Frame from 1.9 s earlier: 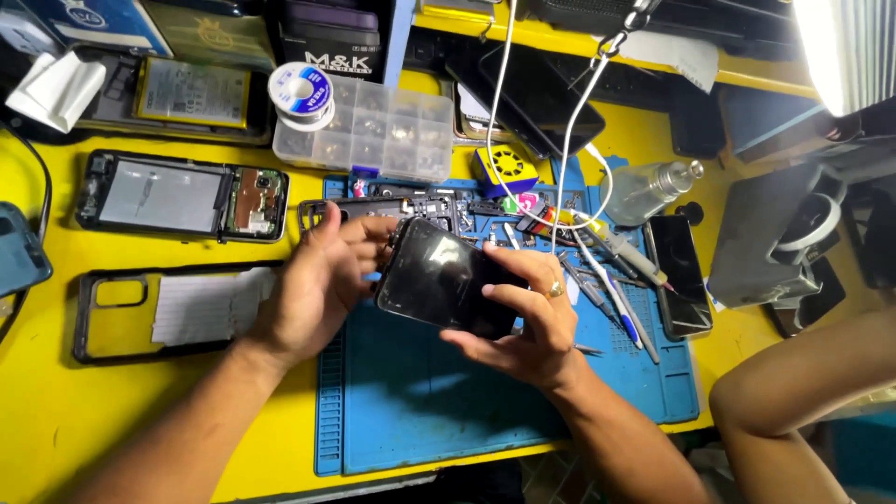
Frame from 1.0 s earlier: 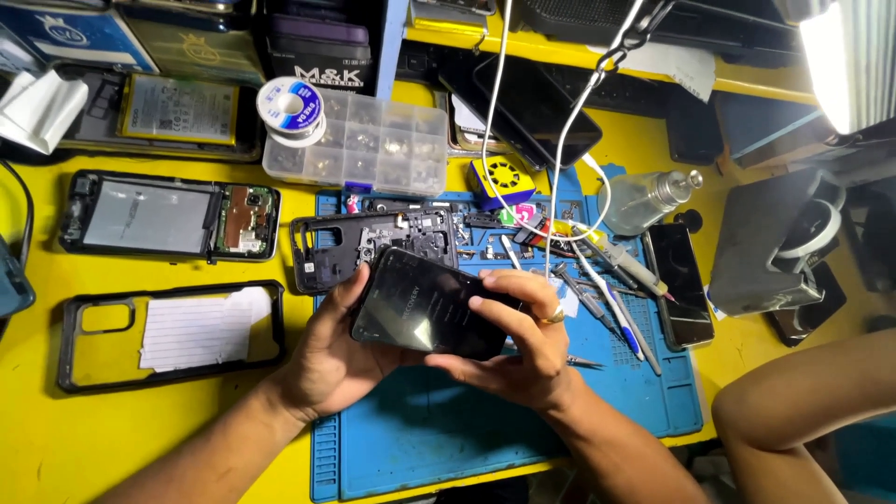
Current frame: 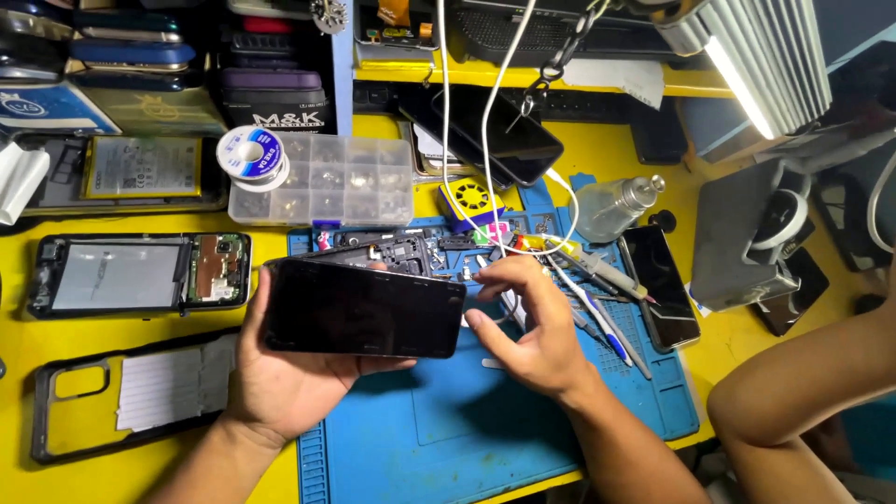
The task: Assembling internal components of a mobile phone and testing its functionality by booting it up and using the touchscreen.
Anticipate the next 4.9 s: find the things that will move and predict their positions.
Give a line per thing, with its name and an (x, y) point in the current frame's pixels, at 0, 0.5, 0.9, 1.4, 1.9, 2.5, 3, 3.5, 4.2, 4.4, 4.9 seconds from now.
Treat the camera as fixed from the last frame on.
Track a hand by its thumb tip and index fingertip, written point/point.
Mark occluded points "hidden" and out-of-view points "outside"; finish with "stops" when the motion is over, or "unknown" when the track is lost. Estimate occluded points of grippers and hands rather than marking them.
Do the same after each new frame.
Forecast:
black smartphone with exposed back: (364, 309) (354, 309) (370, 321) (448, 319) (481, 320) (482, 324) (487, 332) (494, 331) (441, 357) (446, 361) (448, 363)
left hand: (260, 272)/(362, 261) (248, 265)/(349, 254) (275, 269)/(373, 268) (324, 369)/(430, 315) (454, 350)/(450, 341) (458, 355)/(459, 353) (453, 374)/(455, 376) (468, 377)/(468, 369) (415, 341)/(394, 267) (419, 346)/(410, 295) (420, 352)/(413, 305)
right hand: (470, 314)/(478, 280) (455, 336)/(461, 320) (445, 356)/(459, 279) (446, 380)/(453, 283) (474, 385)/(448, 295) (482, 389)/(448, 307) (483, 390)/(445, 317) (488, 401)/(448, 335) (464, 354)/(423, 327) (460, 348)/(439, 325) (462, 342)/(436, 330)

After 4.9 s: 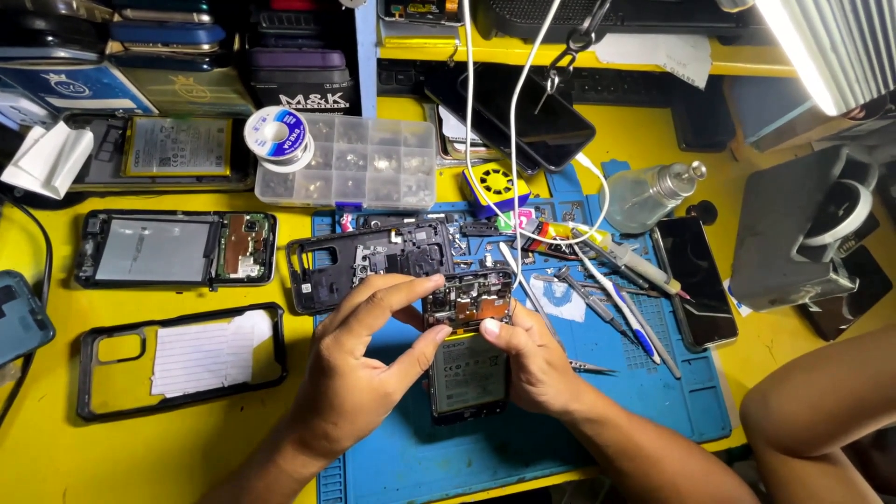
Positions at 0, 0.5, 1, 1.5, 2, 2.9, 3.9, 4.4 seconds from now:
black smartphone with exposed back: (470, 344) (470, 340) (508, 262) (358, 212) (350, 227) (361, 230) (345, 250) (337, 248)
white USB charging cable: (514, 147) (514, 147) (514, 147) (514, 147) (503, 138) (498, 141) (492, 144) (490, 140)
left hand: (442, 331)/(436, 283) (445, 330)/(429, 267) (495, 353)/(477, 265) (398, 264)/(395, 247) (380, 255)/(374, 259) (407, 281)/(401, 235) (411, 297)/(407, 278) (400, 295)/(398, 270)
right hand: (485, 325)/(460, 312) (486, 319)/(461, 306) (514, 287)/(497, 219) (491, 290)/(477, 257) (462, 312)/(454, 299) (453, 321)/(450, 317) (470, 322)/(472, 310) (471, 321)/(472, 307)

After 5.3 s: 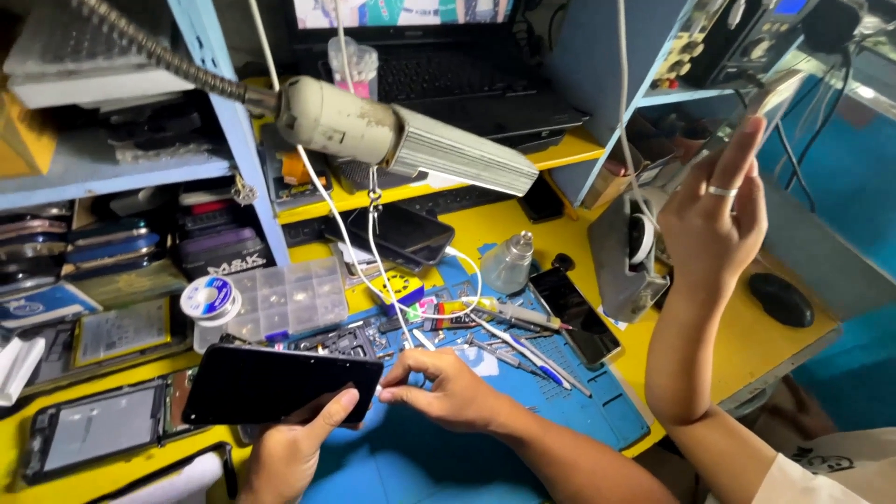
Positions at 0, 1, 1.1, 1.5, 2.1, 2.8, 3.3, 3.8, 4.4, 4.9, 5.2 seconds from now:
black smartphone with exposed back: (283, 386) (292, 389) (297, 394) (300, 397) (340, 432) (371, 416) (341, 396) (328, 381) stops
white USB charging cable: (381, 266) (374, 271) (379, 270) (387, 267) (397, 262) (395, 268) (369, 277) (371, 282) (379, 260) (382, 250) (384, 249)
left hand: (347, 401)/(356, 396) (352, 388)/(355, 388) (359, 398)/(359, 400) (364, 401)/(363, 397) (391, 439)/(399, 416) (392, 438)/(409, 415) (367, 411)/(384, 400) (363, 399)/(374, 380) (369, 392)/(369, 386) stops
right hand: (381, 398)/(385, 392) (377, 385)/(380, 383) (392, 363)/(397, 365) (471, 292)/(467, 309) (468, 295)/(466, 314) (466, 300)/(475, 326) (465, 300)/(472, 320) (470, 297)/(477, 315) (450, 304)/(457, 325) (447, 304)/(448, 324) (446, 305)/(448, 327)

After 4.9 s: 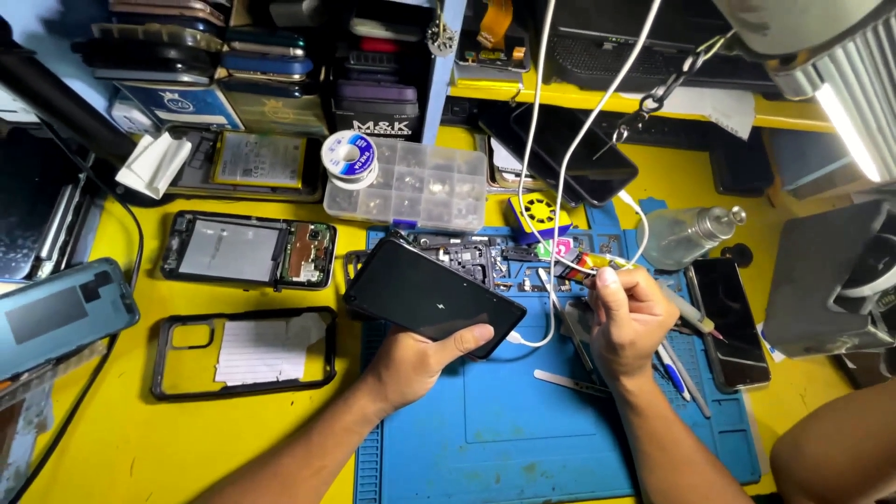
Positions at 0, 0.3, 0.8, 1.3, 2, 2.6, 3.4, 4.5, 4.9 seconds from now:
left hand: (488, 331)/(485, 317) (488, 331)/(485, 315) (485, 339)/(488, 317) (482, 336)/(483, 313) (486, 333)/(487, 318) (488, 325)/(483, 331) stops
right hand: (604, 266)/(592, 288) (602, 267)/(590, 291) (606, 274)/(597, 302) (604, 274)/(591, 293) (610, 269)/(597, 291) (604, 262)/(593, 284) (616, 260)/(601, 281) (600, 196)/(615, 175) (554, 183)/(609, 139)

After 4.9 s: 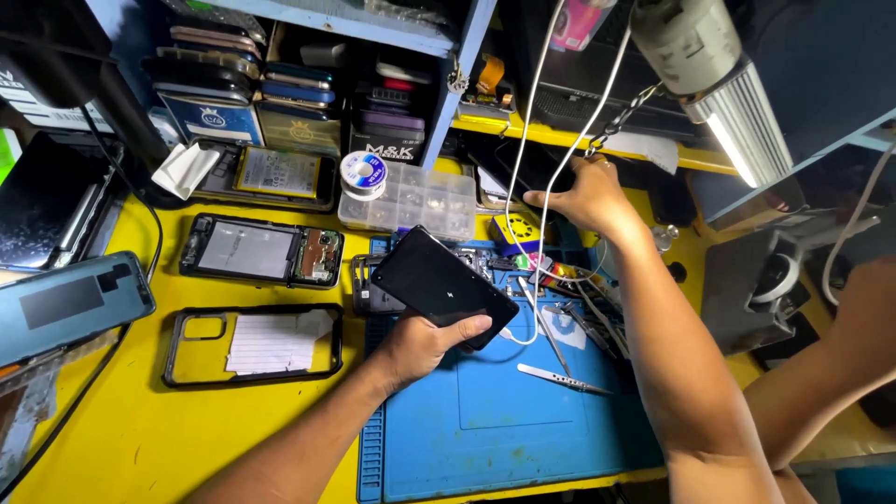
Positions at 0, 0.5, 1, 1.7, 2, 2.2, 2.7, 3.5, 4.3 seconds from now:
black smartphone with exposed back: (444, 287) (442, 287) (439, 287) (426, 295) stops
iPhone in a dark case: (549, 175) (580, 201) (605, 240) (613, 234) (607, 240) (605, 242) (603, 244) (606, 241) (611, 240)
white iPhone charging cable: (511, 231) (531, 254) (514, 269) (502, 254) stops
left hand: (488, 315)/(480, 322) (487, 315)/(479, 323) (490, 307)/(484, 315) (473, 328)/(475, 312) stops
right hand: (535, 200)/(575, 169) (557, 225)/(598, 182) (613, 257)/(598, 237) (610, 262)/(625, 220) (637, 250)/(621, 222) (637, 252)/(619, 224) (638, 256)/(620, 222) (611, 279)/(619, 221) (616, 277)/(625, 220)

